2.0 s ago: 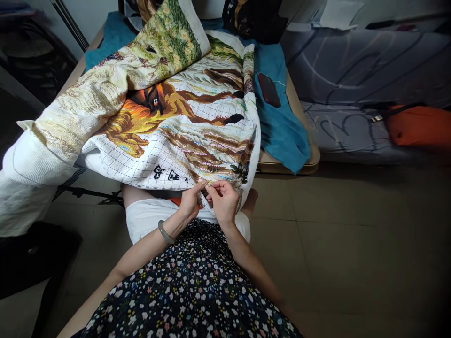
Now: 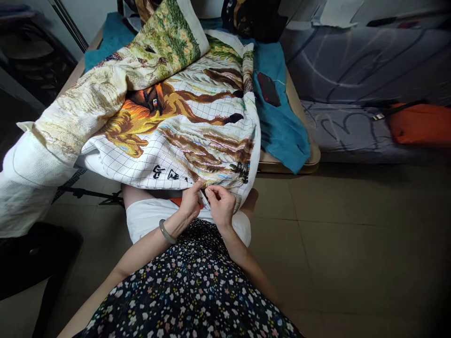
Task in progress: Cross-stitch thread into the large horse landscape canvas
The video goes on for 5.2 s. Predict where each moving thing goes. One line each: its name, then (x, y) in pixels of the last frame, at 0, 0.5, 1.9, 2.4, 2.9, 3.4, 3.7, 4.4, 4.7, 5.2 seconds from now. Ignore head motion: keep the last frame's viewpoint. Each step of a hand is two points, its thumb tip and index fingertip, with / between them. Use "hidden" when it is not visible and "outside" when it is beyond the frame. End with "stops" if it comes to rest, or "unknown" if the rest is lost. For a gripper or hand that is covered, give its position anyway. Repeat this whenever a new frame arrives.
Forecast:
right hand: (208, 189)/(206, 190) (208, 187)/(209, 189) (214, 189)/(209, 187) (213, 188)/(208, 187) (208, 191)/(208, 193) (210, 191)/(207, 188) (210, 191)/(206, 188) (209, 190)/(207, 190) (208, 189)/(207, 189) (210, 179)/(209, 182)

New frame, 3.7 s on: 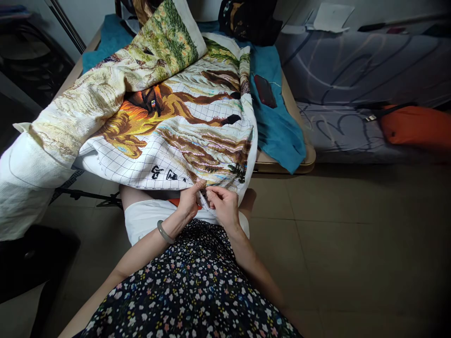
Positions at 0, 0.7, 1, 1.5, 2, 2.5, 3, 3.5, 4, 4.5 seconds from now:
embroidery needle with thread: (206, 189) (206, 189) (206, 188) (206, 179) (252, 181) (210, 187) (208, 188) (206, 189) (209, 187) (232, 176)
right hand: (208, 191)/(205, 189) (207, 190)/(205, 190) (207, 189)/(205, 190) (209, 179)/(207, 183) (268, 174)/(264, 184) (214, 189)/(208, 186) (208, 190)/(207, 191) (208, 191)/(207, 192) (207, 188)/(211, 189) (241, 172)/(238, 177)

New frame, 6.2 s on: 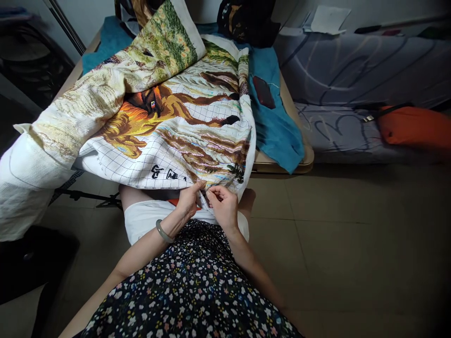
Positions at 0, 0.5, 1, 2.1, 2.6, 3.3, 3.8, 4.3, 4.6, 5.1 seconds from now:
embroidery needle with thread: (206, 190) (206, 190) (209, 187) (222, 186) (212, 187) (207, 190) (207, 190) (211, 185) (221, 179) (227, 187)
right hand: (209, 191)/(208, 192) (208, 191)/(206, 192) (208, 187)/(211, 186) (225, 186)/(224, 189) (214, 191)/(209, 188) (208, 192)/(208, 193) (208, 190)/(208, 192) (209, 185)/(214, 183) (229, 176)/(227, 179) (231, 187)/(229, 188)

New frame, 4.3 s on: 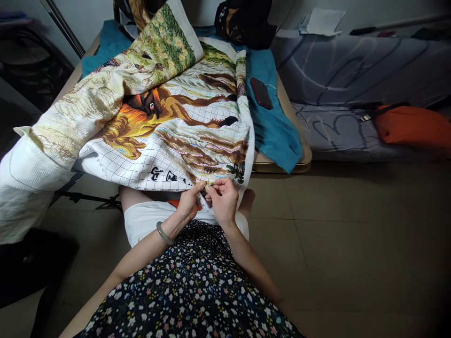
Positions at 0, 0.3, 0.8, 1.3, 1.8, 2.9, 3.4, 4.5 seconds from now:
embroidery needle with thread: (210, 185) (220, 180) (226, 187) (211, 188) (210, 189) stops
right hand: (209, 185)/(214, 184) (228, 176)/(226, 180) (230, 187)/(228, 189) (214, 192)/(208, 189) (211, 191)/(208, 190) stops

